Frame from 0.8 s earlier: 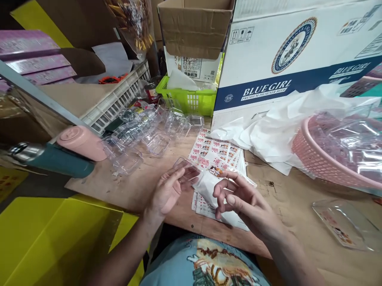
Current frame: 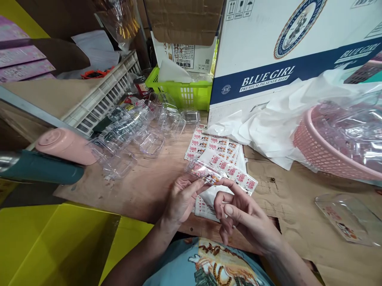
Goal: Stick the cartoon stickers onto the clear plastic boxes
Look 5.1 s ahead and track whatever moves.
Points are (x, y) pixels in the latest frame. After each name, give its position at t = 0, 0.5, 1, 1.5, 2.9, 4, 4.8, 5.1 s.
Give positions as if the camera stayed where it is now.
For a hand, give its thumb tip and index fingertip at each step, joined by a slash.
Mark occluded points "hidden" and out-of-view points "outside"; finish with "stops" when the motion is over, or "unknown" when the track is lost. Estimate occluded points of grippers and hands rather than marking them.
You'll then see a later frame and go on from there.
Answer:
clear plastic box: (205, 172) (204, 172) (205, 172) (203, 173) (351, 202) stops
clear plastic box: hidden hidden hidden hidden hidden hidden (194, 175) (206, 176)
partly used cartoon sticker sheet: (227, 179) (227, 179) (227, 179) (227, 179) (219, 180) (213, 206) stops
cartoon sticker: (206, 176) (204, 175) (204, 175) (202, 175) (323, 204) stops
cartoon sticker: hidden hidden hidden hidden (220, 164) (227, 167) (227, 121) (230, 130)
left hand: (205, 180)/(207, 176) (205, 181)/(206, 174) (204, 181)/(206, 172) (203, 178)/(202, 177) (210, 173)/(208, 166) (229, 171)/(237, 170) (188, 168)/(195, 173) (202, 176)/(209, 175)
right hand: (225, 207)/(218, 186) (223, 204)/(217, 184) (222, 202)/(216, 183) (221, 196)/(230, 169) (217, 169)/(215, 166) (243, 174)/(234, 165) (197, 189)/(222, 136) (222, 180)/(229, 142)

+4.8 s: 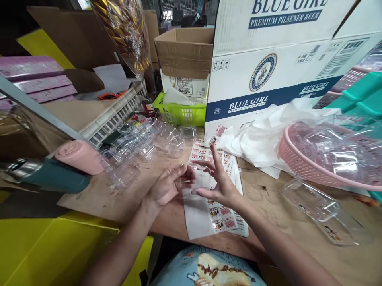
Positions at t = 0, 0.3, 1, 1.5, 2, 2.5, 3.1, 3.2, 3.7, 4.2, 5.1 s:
clear plastic box: (194, 179) (203, 181) (209, 182) (208, 182) (209, 185) (210, 182) (281, 197) (286, 199) stops
partly used cartoon sticker sheet: (209, 208) (209, 208) (209, 208) (209, 208) (209, 208) (209, 208) (205, 207) (210, 205) (214, 195) (212, 193) (212, 211)
cartoon sticker: (217, 135) (220, 142) (210, 187) (209, 186) (209, 187) (211, 183) (274, 203) (275, 203) (280, 203) stops
cartoon sticker: hidden hidden hidden hidden hidden hidden hidden hidden (224, 177) (215, 181) (219, 177)
left hand: (189, 172)/(195, 177) (200, 180)/(206, 179) (215, 193)/(214, 185) (215, 193)/(215, 183) (214, 192)/(215, 182) (212, 182)/(213, 182) (204, 184)/(200, 173) (206, 182)/(203, 179) (209, 184)/(208, 179) (211, 183)/(209, 180) (222, 188)/(216, 167)
right hand: (196, 192)/(215, 147) (216, 182)/(221, 152) (237, 207)/(223, 193) (233, 204)/(222, 191) (228, 203)/(221, 193) (219, 207)/(222, 183) (268, 198)/(274, 180) (249, 196)/(251, 179) (226, 179)/(226, 179) (215, 186)/(212, 188) (233, 180)/(232, 182)

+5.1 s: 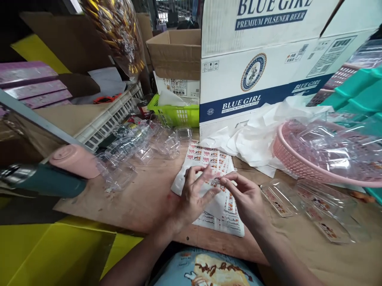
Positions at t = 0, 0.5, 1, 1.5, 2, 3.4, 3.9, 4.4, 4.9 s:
clear plastic box: (167, 144) (163, 142) (165, 146) (189, 163) (200, 171) (201, 178) (201, 176) stops
cartoon sticker: (212, 177) (217, 161) (173, 122) (192, 124) (223, 133) (203, 184) stops
left hand: (215, 188)/(209, 167) (177, 152)/(171, 135) (162, 146)/(165, 137) (186, 163)/(193, 167) (191, 165)/(208, 171) (191, 171)/(203, 173) (190, 171)/(202, 172) (188, 171)/(201, 172) (198, 177)/(203, 176)
right hand: (224, 179)/(224, 182) (216, 180)/(220, 167) (165, 151)/(175, 126) (188, 175)/(196, 133) (204, 179)/(218, 142) (228, 202)/(213, 189) (226, 201)/(213, 190) (223, 200)/(212, 188) (217, 195)/(210, 188)

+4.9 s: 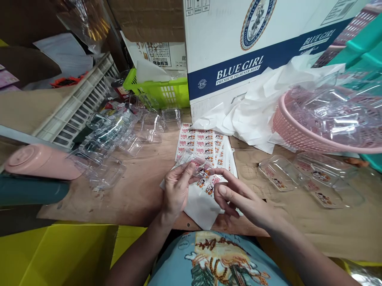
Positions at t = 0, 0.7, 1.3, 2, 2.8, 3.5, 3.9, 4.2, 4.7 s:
clear plastic box: (194, 166) (220, 173) (223, 175) (277, 177) stops
partly used cartoon sticker sheet: (200, 199) (200, 199) (200, 199) (172, 172) (207, 190) (211, 188) (210, 199) stops
cartoon sticker: (200, 170) (216, 174) (219, 177) (267, 178) stops
cartoon sticker: hidden hidden hidden hidden (206, 164) (228, 149) (211, 159) (211, 169) (206, 120)
left hand: (193, 166)/(200, 164) (221, 180)/(217, 174) (236, 187)/(238, 181) (175, 162)/(175, 155) (198, 173)/(198, 172) (196, 170)/(199, 163) (205, 163)/(213, 164) (213, 181)/(218, 171) (162, 134)/(152, 114)
right hand: (217, 185)/(208, 175) (226, 187)/(235, 155) (238, 183)/(234, 161) (189, 174)/(195, 161) (208, 167)/(208, 163) (235, 145)/(227, 146) (221, 173)/(220, 154) (219, 166)/(219, 166) (206, 164)/(216, 128)

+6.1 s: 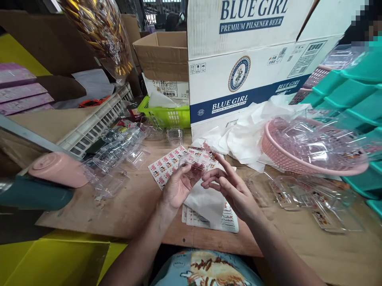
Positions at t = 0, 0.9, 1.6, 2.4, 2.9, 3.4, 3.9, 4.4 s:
clear plastic box: (195, 164) (204, 176) (204, 173) (209, 173) (213, 174) (213, 175) (290, 176) hidden
partly used cartoon sticker sheet: (209, 199) (209, 199) (209, 199) (209, 199) (209, 199) (209, 199) (209, 199) (214, 190)
cartoon sticker: (207, 149) (205, 176) (204, 175) (209, 177) (213, 178) (209, 180) (283, 179) hidden
left hand: (190, 166)/(190, 164) (206, 184)/(206, 169) (201, 180)/(203, 174) (205, 177)/(209, 177) (206, 179)/(208, 177) (203, 178)/(205, 176) (223, 195)/(221, 179) (197, 189)/(202, 174)
right hand: (224, 178)/(217, 154) (237, 201)/(213, 179) (225, 201)/(213, 179) (209, 205)/(225, 177) (210, 204)/(214, 179) (230, 203)/(229, 175) (288, 186)/(302, 165) (212, 172)/(214, 159)

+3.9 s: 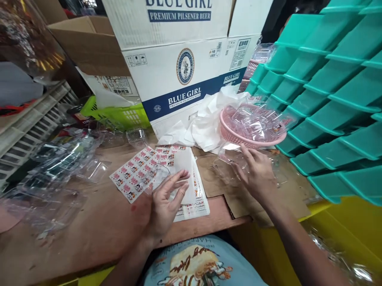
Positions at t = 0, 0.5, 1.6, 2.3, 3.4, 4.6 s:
partly used cartoon sticker sheet: (184, 175) (178, 182) (180, 191) (183, 201) (183, 196) (186, 197)
cartoon sticker: hidden hidden (183, 163) (174, 170) (175, 171) (199, 159)
left hand: (185, 187)/(182, 171) (165, 186)/(168, 171) (173, 177)/(171, 178) (173, 181)/(175, 187) (174, 181)/(175, 180) (157, 181)/(148, 164)
right hand: (238, 163)/(244, 143) (178, 167)/(179, 154) (185, 166)/(182, 159) (181, 167)/(180, 172) (179, 172)/(181, 172) (200, 162)/(198, 162)

